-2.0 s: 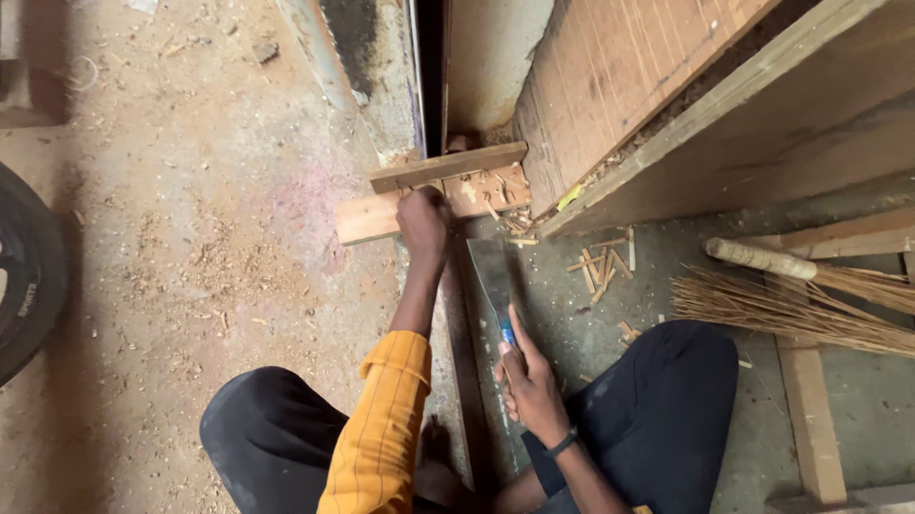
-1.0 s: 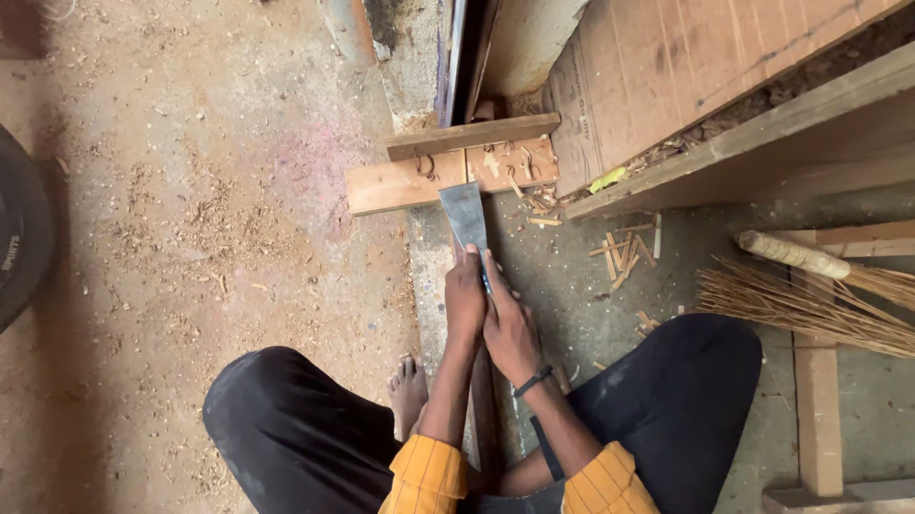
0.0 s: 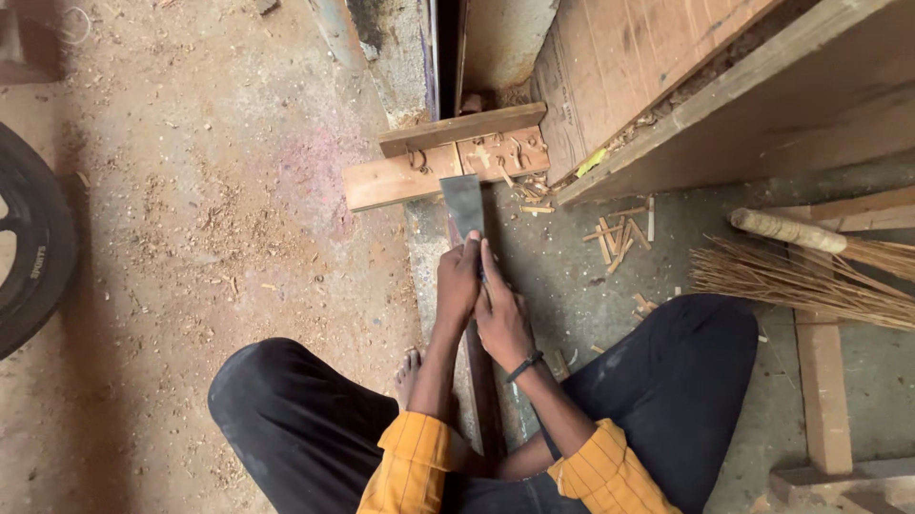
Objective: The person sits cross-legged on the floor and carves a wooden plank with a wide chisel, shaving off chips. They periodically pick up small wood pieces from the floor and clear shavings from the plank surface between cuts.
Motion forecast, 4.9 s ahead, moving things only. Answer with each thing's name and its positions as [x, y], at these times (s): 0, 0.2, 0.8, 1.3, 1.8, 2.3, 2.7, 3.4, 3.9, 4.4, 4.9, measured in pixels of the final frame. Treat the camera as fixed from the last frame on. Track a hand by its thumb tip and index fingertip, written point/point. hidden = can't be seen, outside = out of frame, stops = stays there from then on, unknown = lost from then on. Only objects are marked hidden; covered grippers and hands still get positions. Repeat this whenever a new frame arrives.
wide chisel with blue collar: [473, 240] [468, 238] [465, 200] [602, 387] [687, 401] [688, 399] [689, 397] [580, 331] [481, 248] [464, 210] [476, 249]
small thin wooden stick: [457, 158] [457, 158] [453, 155] [449, 152] [602, 248] [591, 262] stops
small thin wooden stick: hidden hidden hidden hidden hidden [622, 304] [503, 218] [454, 163] stops
left hand: [476, 232]/[484, 263] [465, 230]/[485, 256] [460, 191]/[468, 227] [442, 164]/[436, 165] [575, 257]/[577, 244] [607, 304]/[623, 291] [497, 233]/[490, 228] [437, 173]/[438, 190] [480, 254]/[502, 265] [462, 211]/[474, 230] [475, 248]/[493, 265]
right hand: [481, 289]/[490, 238] [479, 285]/[484, 231] [477, 255]/[483, 208] [614, 434]/[608, 401] [692, 438]/[666, 404] [694, 431]/[665, 400] [693, 429]/[666, 398] [585, 380]/[597, 330] [495, 285]/[490, 240] [474, 252]/[473, 198] [492, 289]/[488, 238]

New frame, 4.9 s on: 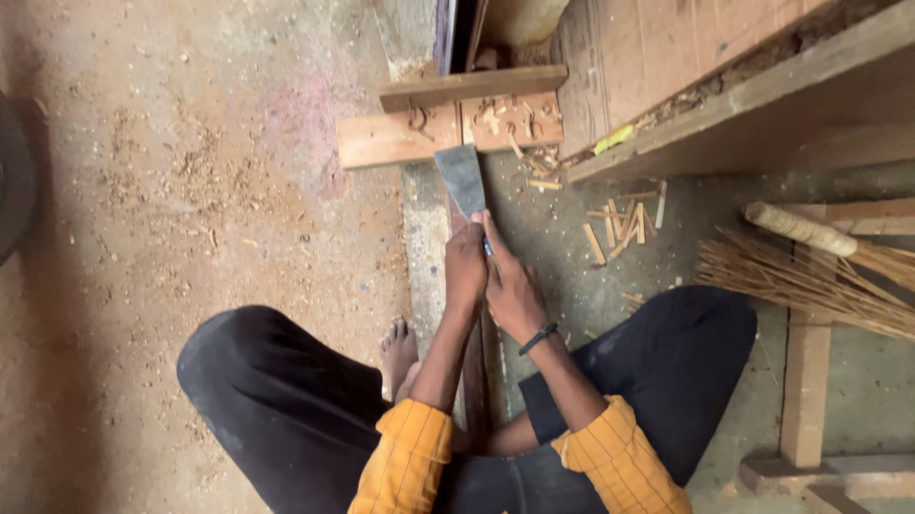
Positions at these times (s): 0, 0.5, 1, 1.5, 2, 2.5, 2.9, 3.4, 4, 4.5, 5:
wide chisel with blue collar: [476, 218] [479, 223] [472, 199] [509, 220] [526, 278] [469, 216] [468, 179] [548, 314] [692, 399] [689, 405] [686, 398]
small thin wooden stick: [459, 123] [459, 123] [459, 123] [459, 123] [454, 119] [459, 124] [459, 124] [459, 124] [537, 191] [570, 203] [457, 118]
left hand: [475, 218]/[491, 237] [477, 229]/[493, 242] [471, 201]/[482, 223] [457, 168]/[462, 194] [448, 126]/[447, 123] [457, 202]/[474, 223] [467, 177]/[479, 196] [449, 139]/[439, 146] [521, 203]/[518, 206] [552, 209]/[549, 213] [446, 121]/[441, 121]
right hand: [489, 263]/[490, 208] [494, 278]/[491, 218] [485, 250]/[485, 191] [506, 249]/[500, 224] [525, 315]/[524, 281] [480, 260]/[488, 208] [479, 243]/[485, 180] [559, 361]/[558, 319] [690, 431]/[666, 395] [688, 432]/[663, 395] [682, 427]/[661, 394]

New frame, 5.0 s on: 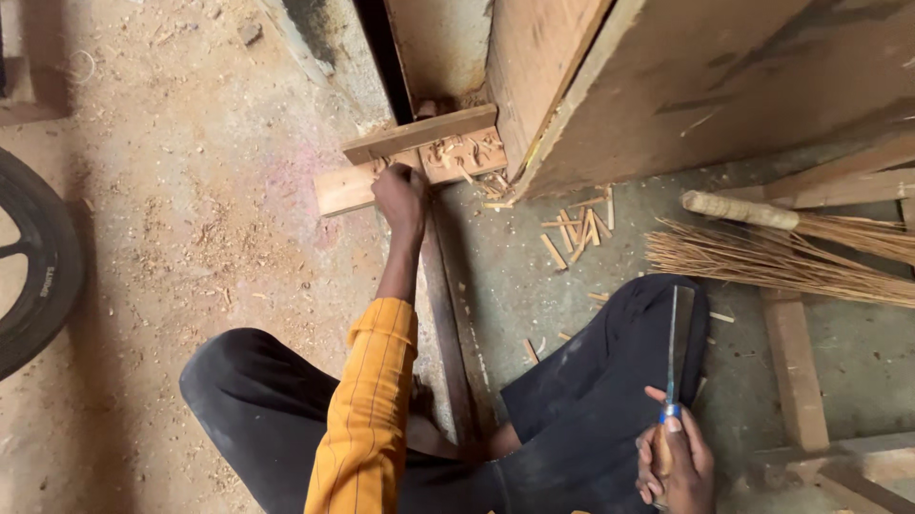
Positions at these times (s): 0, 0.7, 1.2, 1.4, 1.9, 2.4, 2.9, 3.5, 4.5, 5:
wide chisel with blue collar: [673, 391] [549, 327] [441, 233] [439, 226] [428, 212] [438, 226] [439, 222] [437, 209] [684, 388] [686, 391]
small thin wooden stick: [420, 163] [424, 159] [424, 159] [424, 159] [424, 159] [424, 159] [424, 159] hidden [536, 233] hidden
left hand: [413, 167]/[410, 168] [407, 168]/[412, 181] [441, 231]/[460, 249] [440, 225]/[452, 243] [433, 212]/[442, 235] [438, 219]/[448, 245] [442, 219]/[453, 248] [439, 205]/[450, 233] [523, 250]/[518, 249] [514, 346]/[532, 340]
right hand: [672, 419]/[651, 391] [548, 368]/[564, 315] [456, 277]/[451, 225] [452, 270]/[447, 215] [442, 252]/[439, 202] [448, 266]/[447, 212] [455, 268]/[452, 214] [452, 256]/[449, 204] [680, 421]/[669, 387] [681, 420]/[667, 384]

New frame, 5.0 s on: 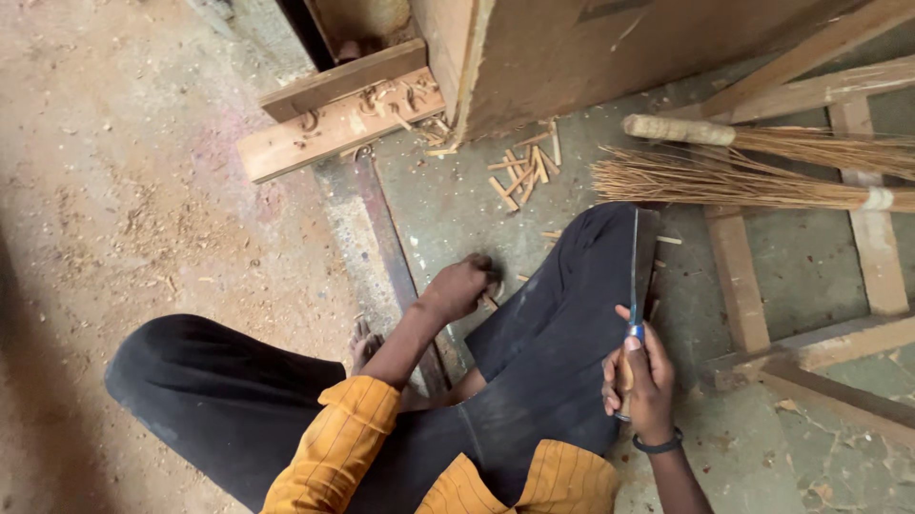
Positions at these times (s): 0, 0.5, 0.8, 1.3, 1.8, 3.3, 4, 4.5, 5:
wide chisel with blue collar: [638, 313] [640, 311] [649, 316] [421, 215] [390, 188] [381, 161] [441, 240] [395, 203] [378, 159]
small thin wooden stick: [492, 300] [355, 141] [352, 115] [362, 116] [362, 116] hidden [356, 118] stops
left hand: [476, 295]/[493, 287] [359, 168]/[354, 161] [358, 134]/[353, 129] [364, 176]/[385, 187] [391, 191]/[405, 194] [381, 165]/[399, 189] [352, 130]/[351, 125] [353, 165]/[379, 187] [378, 152]/[384, 170]
right hand: [634, 339]/[620, 309] [633, 339]/[624, 311] [638, 340]/[634, 313] [434, 249]/[435, 202] [405, 224]/[392, 171] [398, 211]/[396, 161] [442, 269]/[447, 232] [403, 233]/[403, 183] [386, 203]/[385, 153]

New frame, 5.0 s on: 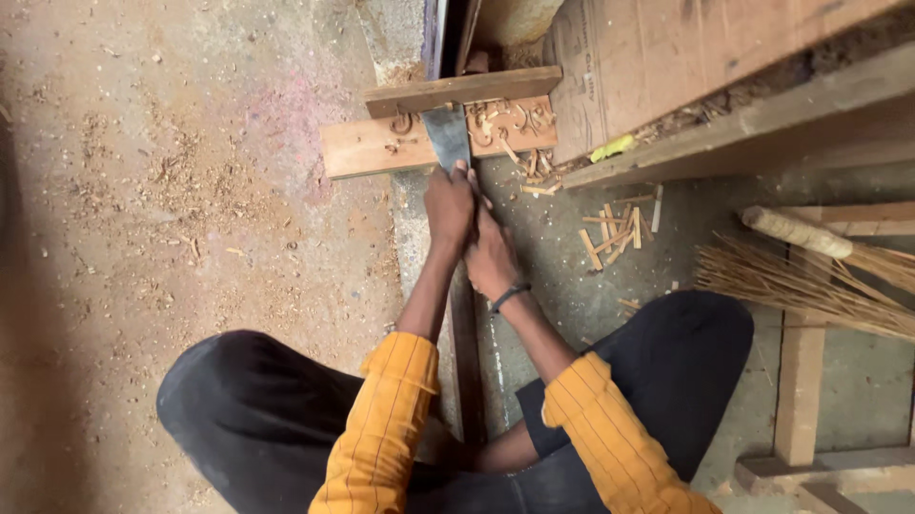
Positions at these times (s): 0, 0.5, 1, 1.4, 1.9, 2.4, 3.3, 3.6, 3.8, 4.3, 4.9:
wide chisel with blue collar: [459, 168] [471, 214] [461, 187] [477, 199] [619, 394] [665, 399] [667, 397] [667, 393] [666, 396] [480, 224] [460, 176]
small thin wooden stick: [453, 121] [453, 121] [453, 121] [449, 119] [443, 117] [573, 213] hidden hidden hidden hidden hidden
small thin wooden stick: hidden hidden hidden hidden hidden hidden [456, 182] [437, 120] [440, 120] [448, 124] hidden
left hand: [457, 158]/[455, 177] [472, 204]/[473, 209] [461, 179]/[458, 194] [449, 153]/[453, 176] [440, 132]/[434, 135] [556, 225]/[553, 221] [467, 203]/[465, 194] [440, 135]/[435, 134] [446, 142]/[441, 139] [477, 216]/[492, 219] [460, 173]/[467, 192]
right hand: [462, 222]/[475, 170] [478, 271]/[490, 215] [465, 243]/[478, 191] [475, 235]/[489, 185] [612, 433]/[632, 378] [665, 434]/[675, 386] [674, 431]/[672, 385] [673, 427]/[674, 380] [650, 427]/[669, 379] [489, 258]/[491, 209] [472, 230]/[479, 175]

